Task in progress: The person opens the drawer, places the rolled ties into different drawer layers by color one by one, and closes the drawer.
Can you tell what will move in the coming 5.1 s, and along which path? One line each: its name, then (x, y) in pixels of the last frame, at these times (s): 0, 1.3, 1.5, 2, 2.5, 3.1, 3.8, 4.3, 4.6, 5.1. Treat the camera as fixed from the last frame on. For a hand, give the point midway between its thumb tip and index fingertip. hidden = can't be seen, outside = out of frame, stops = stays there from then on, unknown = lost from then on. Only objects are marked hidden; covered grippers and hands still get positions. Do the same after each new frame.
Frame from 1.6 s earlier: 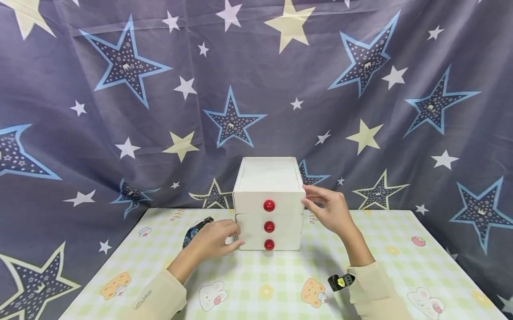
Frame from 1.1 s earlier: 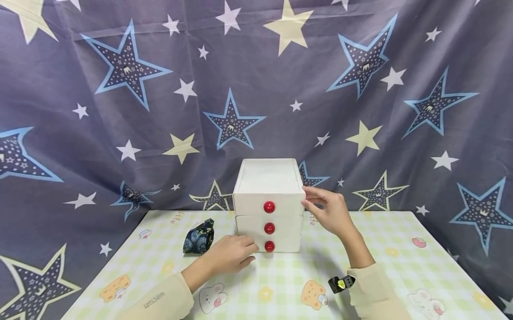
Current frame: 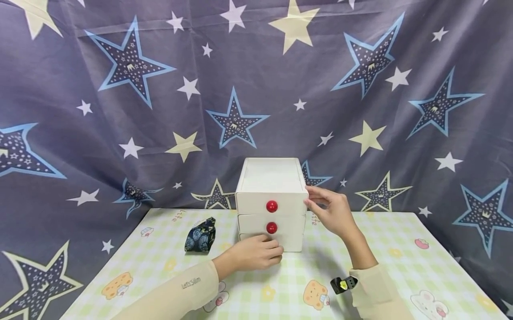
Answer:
white drawer with red knob: (281, 242) (283, 242) (284, 242) (284, 243) (283, 246) (283, 250) (280, 255) stops
left hand: (270, 254) (268, 249) (268, 248) (269, 252) (269, 258) (271, 265) (269, 274) stops

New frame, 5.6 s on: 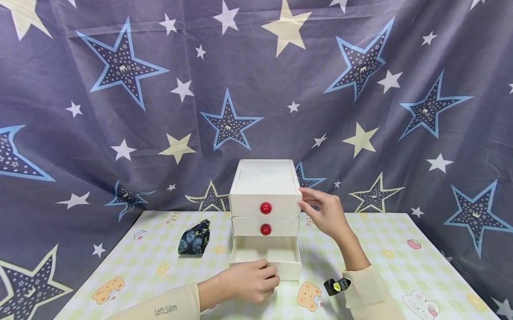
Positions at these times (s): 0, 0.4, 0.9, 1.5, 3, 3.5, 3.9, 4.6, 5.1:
white drawer with red knob: (272, 259) (271, 260) (269, 262) (269, 264) (269, 270) stops
left hand: (264, 282) (265, 285) (265, 289) (266, 295) (271, 312) (272, 316) (269, 308) (239, 258) (213, 244)

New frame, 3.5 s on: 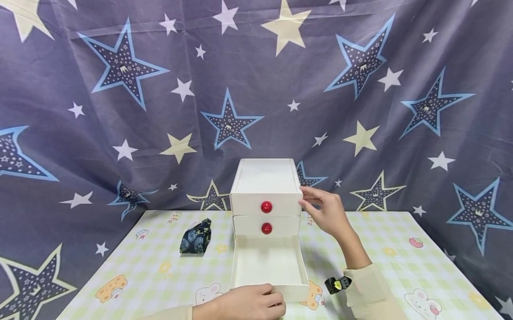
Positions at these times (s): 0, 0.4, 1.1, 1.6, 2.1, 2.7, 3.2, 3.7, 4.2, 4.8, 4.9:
rolled dark blue patterned tie: (196, 238) (196, 238) (196, 238) (196, 238) (196, 238) (204, 239) (208, 238) (209, 236) (210, 234) (208, 221) (208, 220)
left hand: (273, 314) (270, 306) (239, 257) (214, 243) (199, 242) (198, 241) (199, 236) (200, 236) (199, 234) (201, 221) (201, 220)

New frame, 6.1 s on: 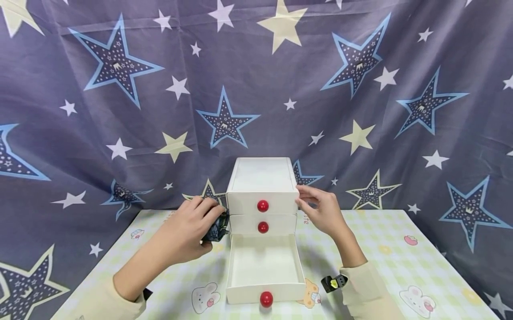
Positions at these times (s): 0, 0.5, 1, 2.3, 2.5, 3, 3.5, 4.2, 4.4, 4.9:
rolled dark blue patterned tie: (217, 228) (241, 241) (257, 254) (267, 261) (266, 262) (266, 262) (257, 254) stops
left hand: (210, 224) (232, 237) (248, 252) (261, 258) (261, 259) (263, 262) (261, 264) (269, 276) (273, 284) (273, 306)

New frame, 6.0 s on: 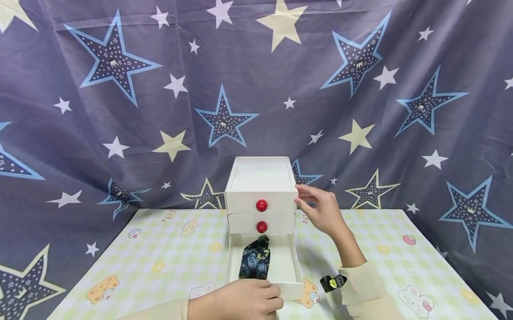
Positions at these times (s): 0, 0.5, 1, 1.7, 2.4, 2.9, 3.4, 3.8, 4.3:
white drawer with red knob: (274, 268) (274, 268) (274, 266) (274, 263) (274, 260) (275, 260) (276, 257) (275, 256) (276, 253)
left hand: (264, 313) (263, 311) (262, 303) (261, 292) (261, 285) (261, 284) (259, 280) (260, 276) (261, 271)

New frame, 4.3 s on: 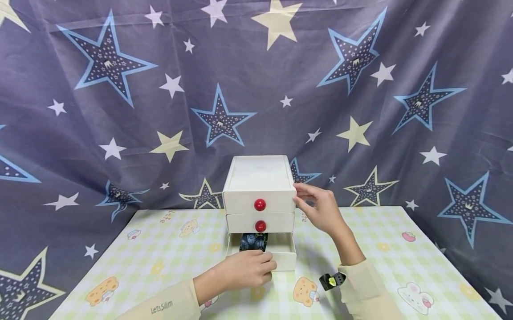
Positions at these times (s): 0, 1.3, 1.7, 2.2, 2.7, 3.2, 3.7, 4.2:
white drawer with red knob: (274, 252) (275, 249) (274, 247) (275, 245) (275, 242) (275, 241) (275, 241) hidden
left hand: (259, 270) (257, 261) (257, 257) (257, 254) (257, 251) stops

